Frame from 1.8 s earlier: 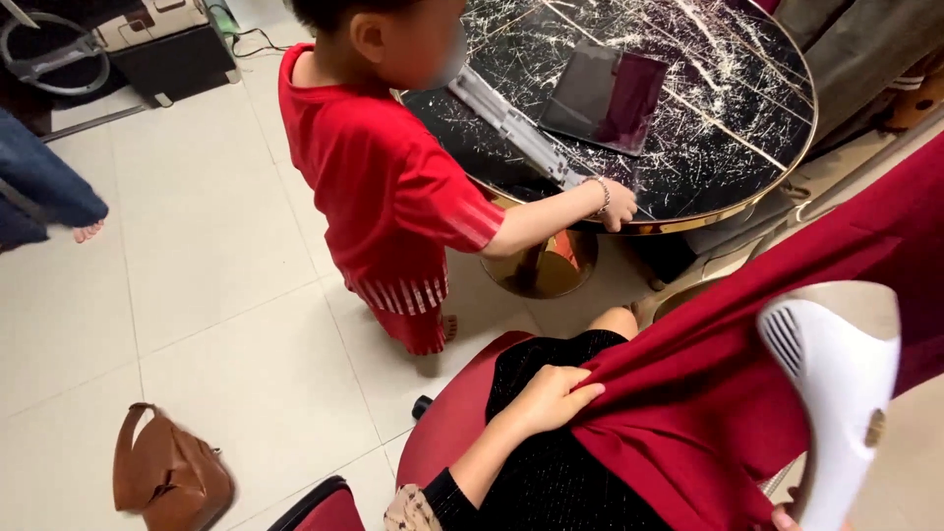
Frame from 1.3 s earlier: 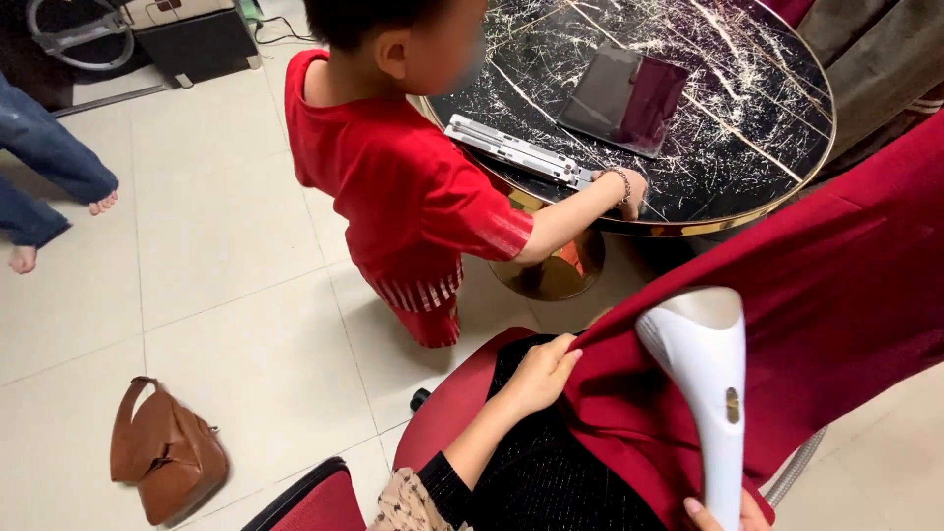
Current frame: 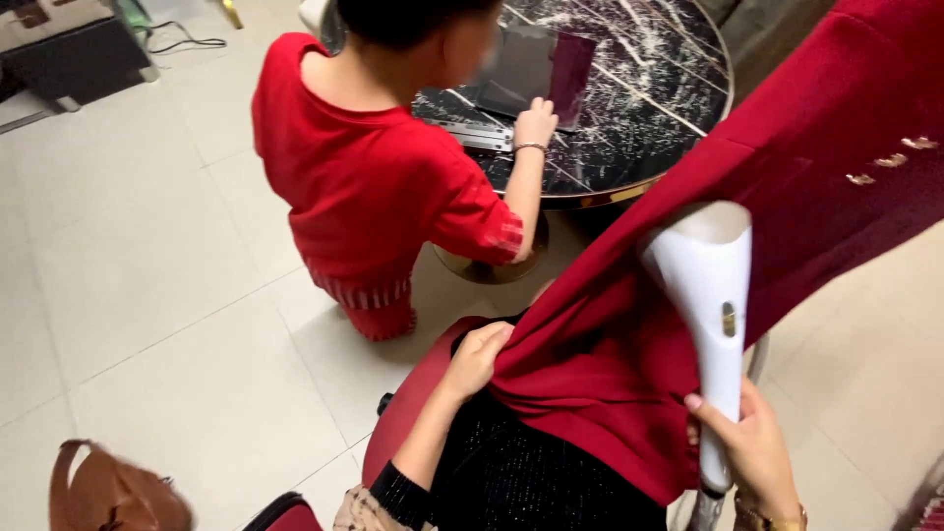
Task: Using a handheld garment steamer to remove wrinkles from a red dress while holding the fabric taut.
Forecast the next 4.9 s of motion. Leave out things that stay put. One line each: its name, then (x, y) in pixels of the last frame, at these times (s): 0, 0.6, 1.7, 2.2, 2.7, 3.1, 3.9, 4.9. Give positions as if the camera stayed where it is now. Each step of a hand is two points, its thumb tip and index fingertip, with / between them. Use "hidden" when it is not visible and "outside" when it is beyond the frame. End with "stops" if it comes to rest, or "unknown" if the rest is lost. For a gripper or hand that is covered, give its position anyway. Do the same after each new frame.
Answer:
white handheld garment steamer: (714, 302) (771, 322) (749, 339) (746, 341) (741, 344) (742, 344) (744, 348) (802, 302)
red dress: (767, 207) (813, 194) (772, 213) (779, 215) (772, 218) (773, 219) (772, 221) (726, 247)
left hand: (509, 328)/(525, 342) (533, 345)/(537, 355) (532, 334)/(530, 341) (521, 322)/(540, 352) (540, 344)/(550, 361) (541, 345)/(541, 354) (530, 333)/(525, 337) (496, 315)/(498, 324)
right hand: (687, 399)/(703, 397) (724, 417)/(737, 407) (712, 429)/(721, 416) (709, 432)/(719, 424) (705, 434)/(717, 424) (704, 434)/(717, 426) (708, 436)/(721, 429) (739, 406)/(753, 388)

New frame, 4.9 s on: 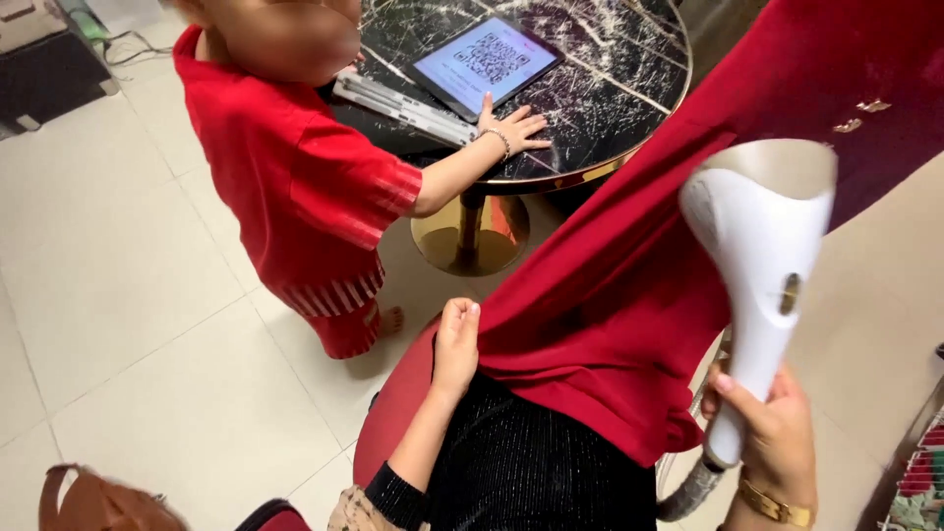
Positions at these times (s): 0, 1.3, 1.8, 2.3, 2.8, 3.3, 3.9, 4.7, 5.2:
white handheld garment steamer: (769, 270) (699, 226) (568, 332) (638, 248) (709, 213) (571, 324) (706, 224) (569, 325) (604, 306)
red dress: (693, 221) (759, 182) (719, 214) (725, 218) (754, 200) (709, 203) (764, 170) (746, 171) (712, 204)
left hand: (473, 307)/(477, 316) (495, 320)/(501, 317) (487, 315)/(487, 297) (485, 313)/(491, 305) (476, 312)/(485, 307) (477, 320)/(482, 308) (476, 330)/(485, 337) (498, 345)/(493, 353) (459, 313)/(470, 310)
right hand: (715, 377)/(728, 358) (672, 320)/(680, 307) (585, 426)/(584, 392) (634, 345)/(640, 318) (682, 310)/(692, 295) (590, 415)/(592, 380) (682, 322)/(691, 307) (596, 418)/(596, 384) (623, 395)/(622, 377)

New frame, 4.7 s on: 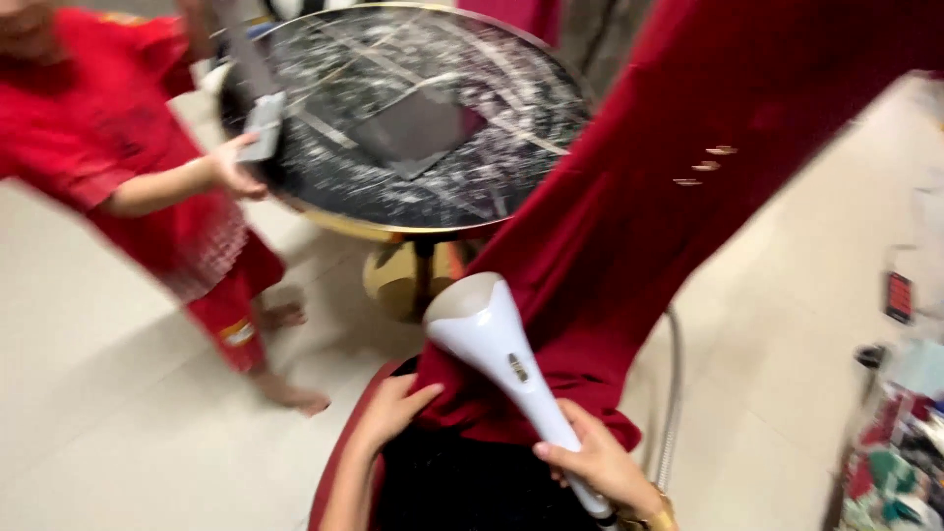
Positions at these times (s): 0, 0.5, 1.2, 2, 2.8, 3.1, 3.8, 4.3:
white handheld garment steamer: (503, 358) (536, 337) (534, 338) (528, 338) (541, 327) (556, 330) (579, 320) (539, 340)
red dress: (642, 207) (618, 236) (603, 252) (552, 277) (544, 294) (550, 285) (577, 273) (558, 279)
left hand: (440, 387)/(436, 396) (401, 358)/(411, 355) (394, 360)/(396, 374) (404, 361)/(411, 374) (404, 372)/(414, 378) (412, 375)/(420, 386) (415, 377)/(422, 385) (417, 380)/(409, 399)
right hand: (534, 447)/(534, 414) (561, 423)/(560, 405) (555, 423)/(561, 414) (552, 420)/(556, 419) (565, 402)/(571, 404) (576, 407)/(580, 406) (592, 397)/(596, 397) (563, 420)/(565, 415)

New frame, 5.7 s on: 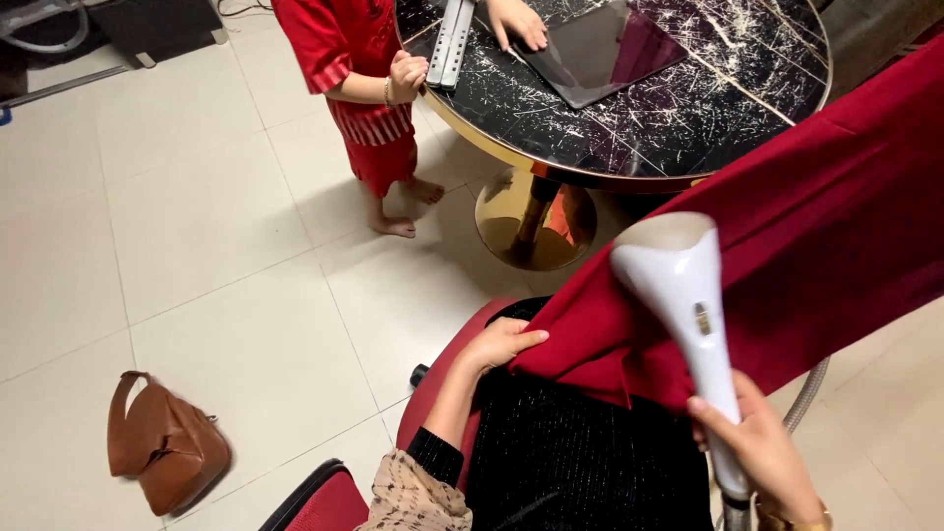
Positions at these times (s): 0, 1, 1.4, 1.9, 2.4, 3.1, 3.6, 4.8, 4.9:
white handheld garment steamer: (689, 310) (838, 280) (686, 322) (739, 297) (804, 279) (632, 355) (624, 360) (714, 334) (708, 337)
red dress: (774, 251) (772, 255) (827, 219) (823, 221) (873, 200) (818, 236) stops
right hand: (690, 404)/(695, 384) (796, 370)/(808, 372) (690, 414)/(693, 396) (730, 394)/(739, 383) (773, 377)/(777, 376) (651, 443)/(653, 419) (644, 446)/(648, 422) (703, 425)/(708, 414) (700, 428)/(708, 411)

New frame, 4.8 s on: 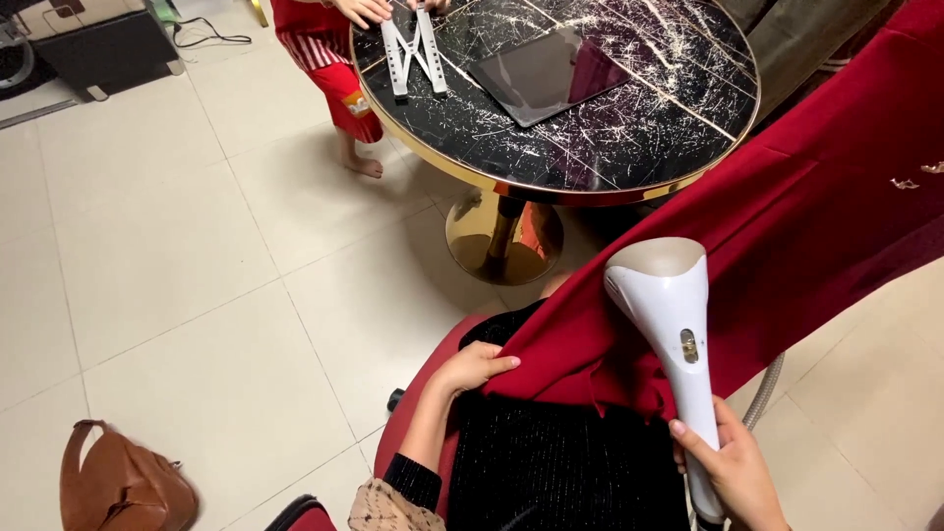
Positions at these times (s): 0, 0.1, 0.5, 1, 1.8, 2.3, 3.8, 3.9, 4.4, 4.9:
white handheld garment steamer: (674, 335) (669, 338) (599, 361) (603, 360) (603, 361) (602, 362) (603, 361) stops
red dress: (760, 236) (757, 238) (767, 227) (760, 237) (758, 236) (757, 237) (739, 245) (739, 246) (742, 241) (762, 231)
right hand: (670, 424)/(675, 413) (668, 426)/(675, 410) (622, 447)/(624, 413) (626, 447)/(628, 413) (625, 446)/(627, 416) (625, 446)/(625, 415) (627, 446)/(628, 415) stops

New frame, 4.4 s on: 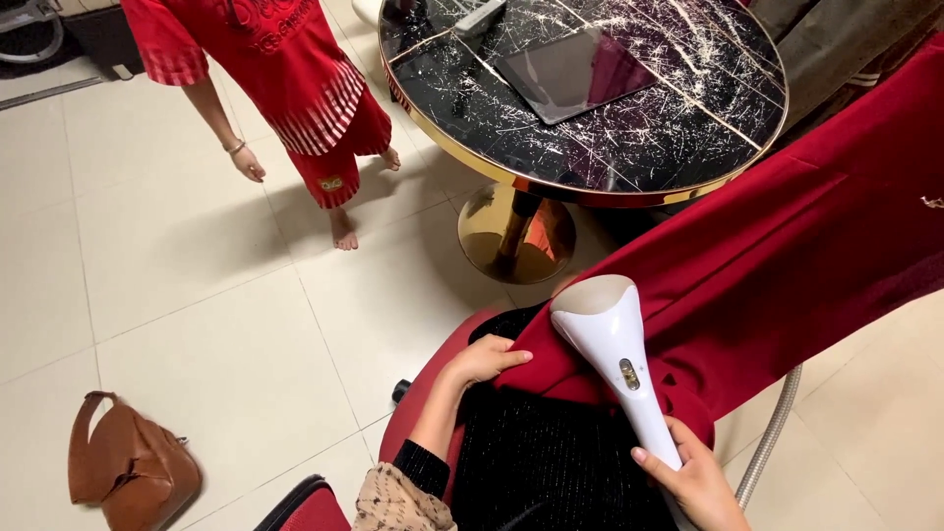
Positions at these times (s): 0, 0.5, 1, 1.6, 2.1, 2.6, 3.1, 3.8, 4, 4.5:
white handheld garment steamer: (617, 364) (624, 363) (629, 361) (830, 281) (707, 338) (691, 352) (772, 311) (615, 379) (639, 367) (858, 275)
red dress: (767, 251) (789, 242) (762, 252) (719, 293) (761, 265) (759, 265) (724, 294) (810, 231) (810, 225) (776, 263)
right hand: (635, 450)/(638, 419) (638, 448)/(643, 423) (646, 448)/(650, 423) (790, 372)/(803, 372) (699, 426)/(702, 423) (692, 439)/(696, 433) (746, 406)/(750, 403) (639, 465)/(645, 437) (656, 455)/(662, 420) (799, 368)/(811, 371)

